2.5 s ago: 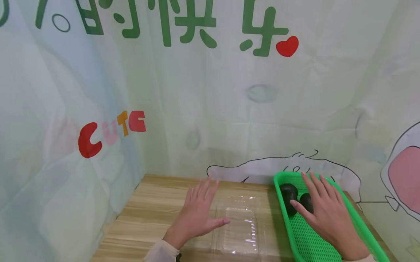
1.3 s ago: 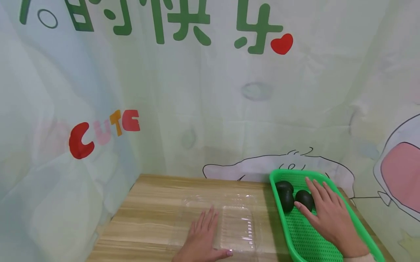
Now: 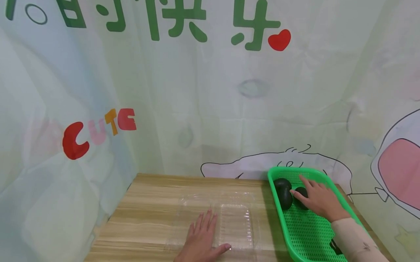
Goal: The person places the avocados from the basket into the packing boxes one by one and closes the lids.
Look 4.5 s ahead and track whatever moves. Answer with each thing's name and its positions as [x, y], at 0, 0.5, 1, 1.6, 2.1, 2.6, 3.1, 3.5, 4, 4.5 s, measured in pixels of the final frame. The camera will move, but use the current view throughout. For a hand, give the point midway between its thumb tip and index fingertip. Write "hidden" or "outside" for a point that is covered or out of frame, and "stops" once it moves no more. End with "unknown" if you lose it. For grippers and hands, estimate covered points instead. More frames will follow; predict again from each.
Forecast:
right hand: [287, 184] [290, 194] [291, 192] [288, 190] [287, 190] unknown

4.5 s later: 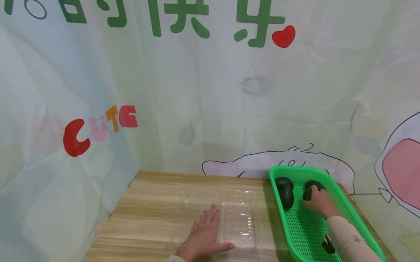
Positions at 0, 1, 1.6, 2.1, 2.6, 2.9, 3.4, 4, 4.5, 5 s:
dark green avocado: [308, 195] [313, 194] [317, 193] [321, 199] [322, 204] [322, 208] [318, 216] [303, 219] [285, 218] [273, 217]
right hand: [298, 193] [302, 191] [305, 189] [307, 193] [308, 196] [308, 199] [304, 206] [289, 209] [272, 209] [260, 209]

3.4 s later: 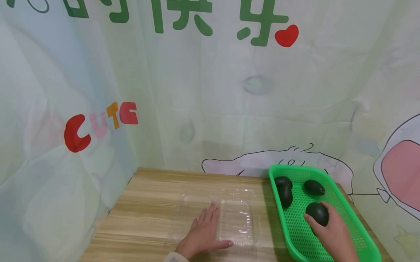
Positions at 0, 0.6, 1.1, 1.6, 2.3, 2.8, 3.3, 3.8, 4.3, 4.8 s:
dark green avocado: [317, 215] [302, 218] [285, 216] [273, 215] [253, 215] [241, 217] [231, 218] [227, 224] stops
right hand: [303, 205] [288, 208] [271, 208] [260, 208] [241, 210] [229, 212] [220, 214] [217, 219] [225, 215] [249, 203]

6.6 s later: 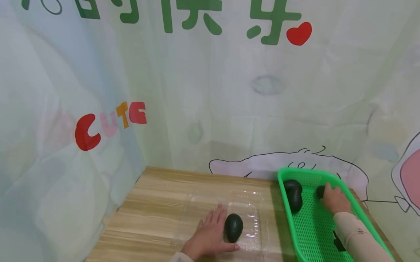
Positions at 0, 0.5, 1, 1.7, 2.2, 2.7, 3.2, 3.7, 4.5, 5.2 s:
dark green avocado: [322, 192] [320, 195] [316, 200] [321, 200] [322, 196] [322, 196] [325, 198] [324, 205] [310, 215] [277, 220]
right hand: [315, 191] [313, 191] [306, 198] [310, 198] [311, 193] [312, 191] [313, 192] [312, 198] [296, 207] [265, 213]

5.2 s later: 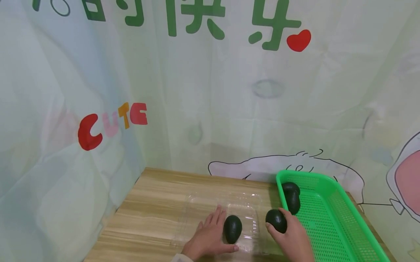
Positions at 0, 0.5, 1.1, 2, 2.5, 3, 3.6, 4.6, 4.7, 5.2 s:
dark green avocado: [276, 221] [262, 220] [250, 222] [248, 228] [252, 232] stops
right hand: [264, 214] [251, 216] [240, 219] [240, 223] [247, 220] [263, 212] [290, 191] [282, 187] stops

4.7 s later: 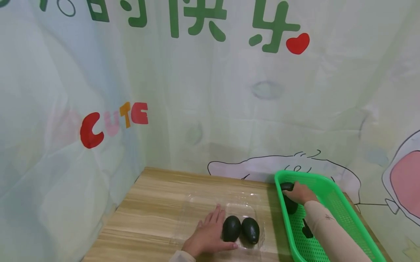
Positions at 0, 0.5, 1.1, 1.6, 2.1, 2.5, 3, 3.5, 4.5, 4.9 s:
dark green avocado: [291, 205] [291, 205] [291, 207] [292, 207] [296, 207] [296, 201] [286, 185] [261, 187] [236, 205] [237, 206]
right hand: [280, 187] [280, 189] [279, 187] [283, 193] [286, 196] [285, 192] [277, 182] [251, 184] [229, 196] [232, 194]

